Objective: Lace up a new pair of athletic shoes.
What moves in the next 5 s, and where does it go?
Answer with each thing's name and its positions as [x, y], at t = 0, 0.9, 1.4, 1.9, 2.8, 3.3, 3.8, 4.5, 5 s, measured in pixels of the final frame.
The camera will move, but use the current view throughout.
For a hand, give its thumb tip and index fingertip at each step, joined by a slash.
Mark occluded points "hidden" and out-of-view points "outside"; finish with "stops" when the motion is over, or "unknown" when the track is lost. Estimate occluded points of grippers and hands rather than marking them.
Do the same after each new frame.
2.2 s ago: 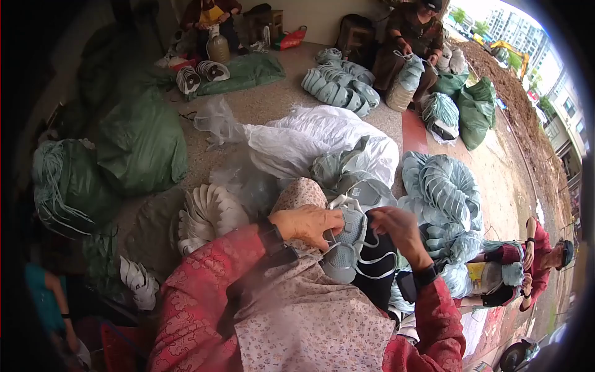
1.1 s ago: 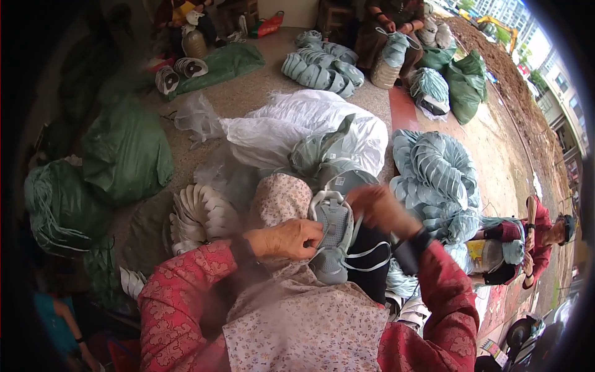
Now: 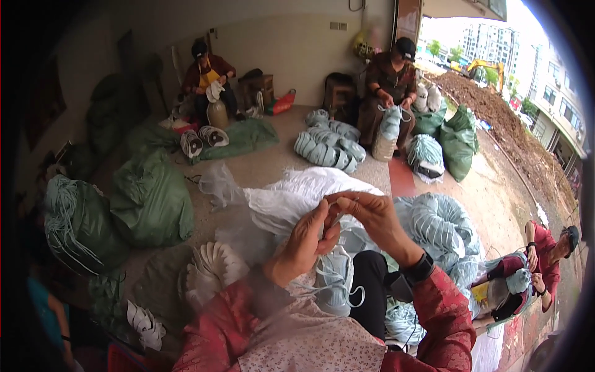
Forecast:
light blue shoelace: [337, 260] [336, 274] [339, 276] [355, 246] [422, 225] [423, 220] [371, 204] [398, 219] [342, 249]
left hand: [324, 202]/[345, 212] [333, 219]/[332, 250] [328, 223]/[339, 243] [346, 320]/[346, 309] [342, 306]/[341, 307] [345, 289]/[355, 271] [351, 280]/[346, 282] [348, 242]/[338, 262] [346, 219]/[341, 240]
right hand: [344, 203]/[331, 199] [342, 223]/[328, 218] [339, 225]/[324, 221] [390, 179]/[384, 189] [533, 90]/[522, 75] [495, 90]/[485, 94] [424, 77]/[413, 77] [496, 146]/[492, 143] [358, 309]/[349, 284]

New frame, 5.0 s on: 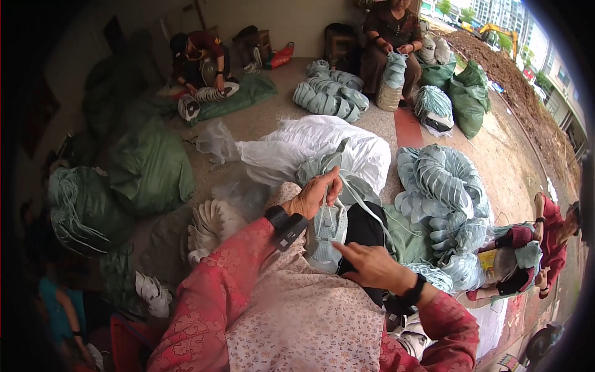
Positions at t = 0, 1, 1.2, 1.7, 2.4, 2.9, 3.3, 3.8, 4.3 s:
light blue shoelace: [333, 200] [325, 192] [316, 206] [316, 197] [331, 229] [325, 235] [347, 241] [353, 243] [337, 243]
left hand: [337, 166]/[332, 191] [352, 142]/[330, 171] [378, 152]/[349, 187] [380, 126]/[352, 178] [199, 133]/[209, 149] [198, 214]/[196, 211] [287, 210]/[292, 208] [333, 233]/[334, 227] [333, 238]/[336, 235]
right hand: [352, 268]/[341, 240] [333, 278]/[320, 256] [334, 280]/[320, 257] [342, 271]/[329, 255] [450, 174]/[441, 170] [491, 233]/[481, 239] [507, 229]/[498, 230] [406, 217]/[400, 215] [348, 245]/[344, 246]

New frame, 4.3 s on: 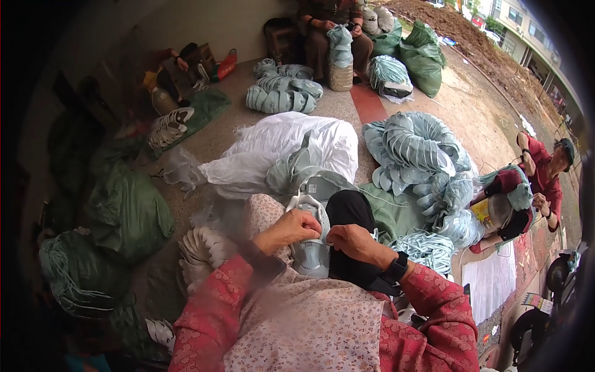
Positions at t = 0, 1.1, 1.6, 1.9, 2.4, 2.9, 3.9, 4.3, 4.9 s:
light blue athletic shoe: [311, 244] [309, 242] [311, 240] [306, 235] stops
light blue shoelace: [322, 242] [323, 237] [321, 240] [285, 232] [295, 231] [304, 235] [301, 226] [300, 223] [294, 217]
left hand: [317, 238]/[319, 234] [320, 238]/[324, 233] [312, 228]/[312, 226] [162, 161]/[161, 159] [262, 227]/[261, 219] [294, 234]/[282, 232] [281, 209]/[269, 219] [270, 192]/[257, 200] [250, 204]/[246, 199]
right hand: [333, 241]/[331, 242] [334, 240]/[331, 227] [332, 241]/[333, 229] [327, 240]/[327, 229] [335, 242]/[333, 239] [335, 234]/[337, 226] [335, 232]/[333, 228] [330, 254]/[334, 236] [323, 238]/[322, 232]

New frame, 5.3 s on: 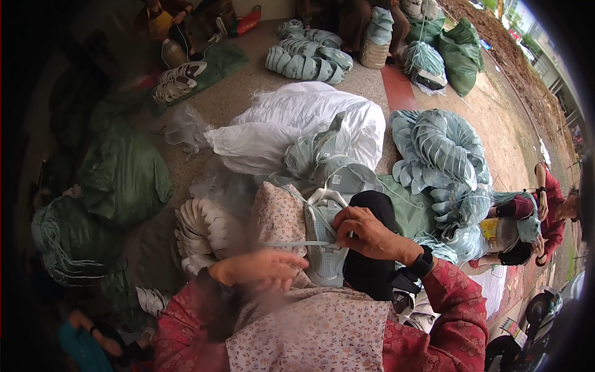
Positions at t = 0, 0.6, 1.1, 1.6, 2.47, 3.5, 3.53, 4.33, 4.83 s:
light blue shoelace: [311, 243] [277, 233] [305, 244] [323, 242] [315, 249] [316, 250] [317, 250] [344, 223] [392, 210]
left hand: [293, 272]/[304, 267] [178, 207]/[184, 204] [130, 231]/[133, 225] [155, 203]/[164, 199] [307, 247]/[303, 245] [311, 249]/[308, 238] [312, 249]/[308, 239] [310, 256]/[310, 249] [334, 235]/[333, 222]
right hand: [343, 243]/[344, 238] [327, 229]/[333, 226] [367, 224]/[367, 230] [476, 226]/[473, 225] [326, 262]/[320, 247] [325, 244]/[319, 239] [324, 245]/[317, 240] [446, 146]/[442, 150] [517, 158]/[516, 157]

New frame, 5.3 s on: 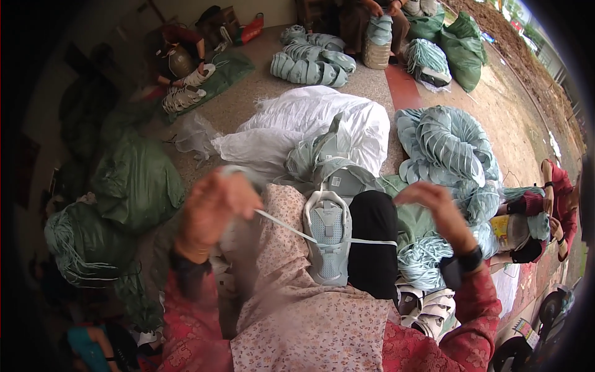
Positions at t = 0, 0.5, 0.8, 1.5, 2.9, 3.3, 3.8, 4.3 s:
light blue athletic shoe: [327, 238] [314, 240] [308, 240] [318, 239] [323, 242] [325, 243] [327, 238] [329, 239]
light blue shoelace: [316, 241] [289, 234] [314, 238] [321, 245] [320, 221] [323, 216] [325, 229] [338, 216]
left hand: [216, 179]/[235, 202] [270, 198]/[281, 182] [305, 224]/[301, 216] [311, 253]/[307, 246] [308, 219]/[312, 206] [321, 198]/[318, 196] [321, 209]/[319, 207] [330, 212]/[330, 205]
right hand: [412, 195]/[403, 197] [328, 247]/[328, 245] [334, 246]/[335, 245] [332, 234]/[328, 233] [323, 209]/[322, 215] [319, 231]/[317, 227] [343, 196]/[337, 224] [354, 183]/[345, 194]

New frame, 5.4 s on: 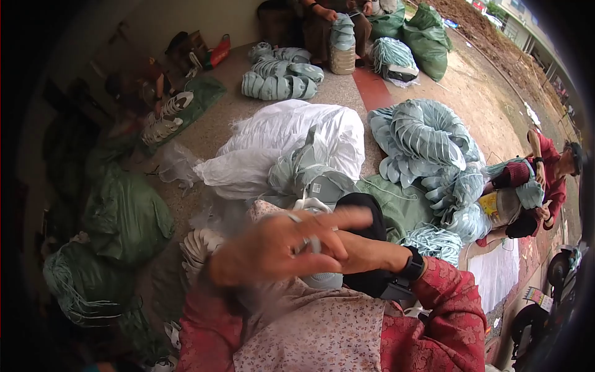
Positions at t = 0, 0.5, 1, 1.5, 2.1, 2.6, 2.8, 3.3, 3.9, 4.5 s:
light blue shoelace: [314, 244] [343, 220] [321, 244] [324, 240] [332, 249] [337, 252] [338, 254] [340, 252] [292, 231] [291, 240]
left hand: [335, 257]/[355, 217] [324, 247]/[324, 237] [185, 260]/[194, 262] [289, 245]/[291, 239] [324, 237]/[323, 231] [326, 241]/[328, 235] [325, 242]/[327, 237] [328, 242]/[329, 237] [170, 204]/[168, 204] [194, 232]/[194, 229]
right hand: [313, 263]/[312, 257] [383, 183]/[373, 209] [469, 194]/[464, 189] [416, 183]/[408, 183] [338, 247]/[338, 244] [338, 242]/[339, 248] [338, 236]/[330, 216] [342, 243]/[339, 231] [334, 241]/[335, 228] [338, 235]/[341, 237]

